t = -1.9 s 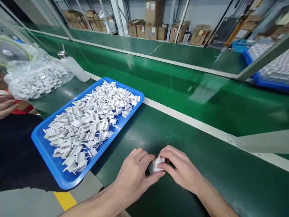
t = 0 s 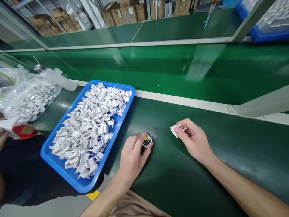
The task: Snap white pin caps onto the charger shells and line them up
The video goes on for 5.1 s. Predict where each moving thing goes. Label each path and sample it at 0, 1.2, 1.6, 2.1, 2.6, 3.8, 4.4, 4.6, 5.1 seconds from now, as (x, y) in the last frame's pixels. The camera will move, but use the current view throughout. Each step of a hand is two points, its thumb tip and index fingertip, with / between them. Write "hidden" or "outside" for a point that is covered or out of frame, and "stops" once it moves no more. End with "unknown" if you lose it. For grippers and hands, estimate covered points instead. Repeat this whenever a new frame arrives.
white charger shell: (147, 141) (146, 147) (152, 149) (145, 145) (148, 141) (145, 136) (146, 132) (146, 131) (138, 128)
left hand: (146, 145)/(147, 135) (137, 133)/(153, 142) (155, 150)/(150, 145) (148, 150)/(151, 138) (146, 145)/(151, 136) (144, 139)/(141, 134) (144, 134)/(142, 125) (144, 133)/(141, 124) (141, 130)/(138, 120)

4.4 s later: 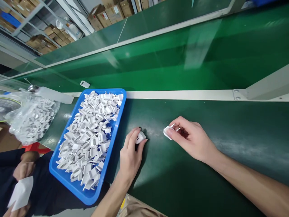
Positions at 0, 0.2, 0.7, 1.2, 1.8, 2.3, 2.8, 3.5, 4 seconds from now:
white charger shell: (140, 137) (140, 136) (131, 135) (128, 147) (134, 152) (134, 137) (135, 142) (138, 154) (147, 159)
white two-pin cap: (168, 132) (168, 132) (169, 134) (167, 133) (167, 133) (167, 133) (168, 134) (175, 156) (175, 166)
small green circuit board: hidden hidden hidden (129, 147) (137, 153) hidden hidden (140, 154) hidden
left hand: (139, 140)/(135, 131) (138, 139)/(134, 130) (135, 136)/(130, 126) (124, 137)/(137, 140) (129, 140)/(135, 145) (134, 139)/(135, 144) (135, 135)/(133, 144) (129, 137)/(140, 146) (139, 153)/(145, 147)
right hand: (166, 129)/(171, 134) (166, 129)/(171, 134) (165, 129)/(170, 135) (165, 129)/(171, 136) (164, 129)/(170, 135) (165, 129)/(170, 135) (166, 129)/(171, 135) (167, 150)/(164, 154) (159, 157)/(160, 166)

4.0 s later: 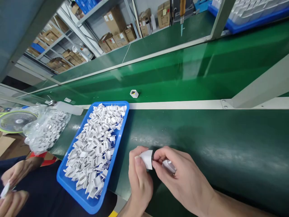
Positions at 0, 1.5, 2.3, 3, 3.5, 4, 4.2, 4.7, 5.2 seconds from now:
white charger shell: (146, 160) (142, 154) (151, 152) (150, 155) (152, 157) stops
white two-pin cap: (169, 166) (171, 173) (186, 135) (190, 94) (176, 123) (164, 129) (161, 128) (158, 129) (159, 130)
small green circuit board: hidden (150, 169) (172, 141) (170, 155) stops
white charger shell: (134, 94) (134, 94) (134, 94) (176, 94) (161, 135) (166, 133) (164, 132) (166, 134) (169, 136)
left hand: (139, 155)/(145, 150) (131, 150)/(143, 148) (150, 155)/(148, 145) (146, 157)/(147, 150) (158, 141)/(158, 125) (163, 136)/(163, 132) (166, 135)/(162, 133) (170, 136)/(162, 133) (171, 137)/(164, 132)
right hand: (156, 158)/(157, 166) (157, 168)/(160, 168) (173, 136)/(177, 140) (177, 98)/(179, 93) (172, 121)/(173, 112) (166, 130)/(164, 128) (166, 130)/(163, 129) (164, 131)/(160, 130) (165, 132)/(160, 131)

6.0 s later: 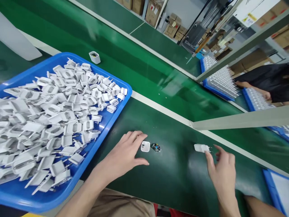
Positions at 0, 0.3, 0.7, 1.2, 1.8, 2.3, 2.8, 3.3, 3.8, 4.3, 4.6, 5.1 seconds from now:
small green circuit board: (156, 148) (157, 148) (162, 150) (159, 152) (154, 158) (156, 164) (156, 166) (148, 151) (146, 152) (145, 151) (144, 152) (146, 151)
left hand: (148, 159)/(148, 138) (145, 149)/(146, 147) (144, 149)/(146, 145) (145, 156)/(148, 142) (153, 160)/(155, 147) (152, 163)/(155, 149) (153, 173)/(153, 145) (146, 151)/(147, 145) (146, 151)/(148, 145) (145, 150)/(148, 145) (146, 150)/(148, 146) (148, 154)/(147, 147)
right hand: (205, 151)/(209, 145) (157, 149)/(155, 144) (162, 151)/(162, 144) (158, 152)/(161, 143) (159, 156)/(155, 149) (162, 157)/(161, 153) (167, 160)/(164, 163) (153, 151)/(149, 146) (154, 151)/(149, 149) (155, 150)/(150, 150) (155, 151)/(150, 153) (151, 149)/(150, 149)

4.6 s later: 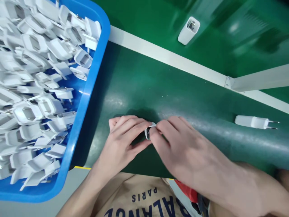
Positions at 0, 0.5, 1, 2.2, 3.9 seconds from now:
white charger shell: (150, 132) (151, 132) (149, 141) (153, 151) (157, 151)
small green circuit board: (149, 133) (152, 132) (151, 141) (160, 147) (157, 151)
left hand: (150, 134)/(152, 128) (153, 139)/(151, 129) (151, 146)/(153, 132) (155, 159)/(160, 139) (155, 163)/(157, 136)
right hand: (164, 139)/(156, 138) (158, 135)/(155, 134) (161, 140)/(154, 138) (172, 148)/(159, 144) (163, 162)/(157, 146)

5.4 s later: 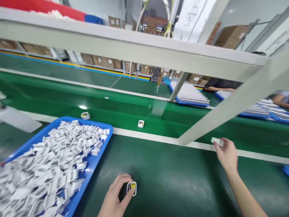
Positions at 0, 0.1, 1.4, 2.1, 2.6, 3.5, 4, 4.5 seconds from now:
white charger shell: (131, 189) (132, 188) hidden (131, 190) (131, 188) (94, 197) (88, 207) (121, 192)
small green circuit board: (132, 189) (132, 188) hidden (131, 189) (131, 188) hidden hidden (120, 191)
white charger shell: (217, 142) (215, 150) hidden hidden (144, 167) hidden hidden hidden
white charger shell: (141, 124) (141, 124) hidden (117, 123) (126, 164) hidden hidden hidden
white charger shell: (85, 115) (85, 115) (86, 120) (102, 118) (118, 156) hidden hidden hidden
right hand: (214, 146)/(216, 144) (210, 149)/(212, 147) (100, 122)/(101, 118) (111, 121)/(112, 117) (130, 155)/(131, 152) (134, 156)/(135, 146) (125, 164)/(128, 149) (105, 151)/(105, 145)

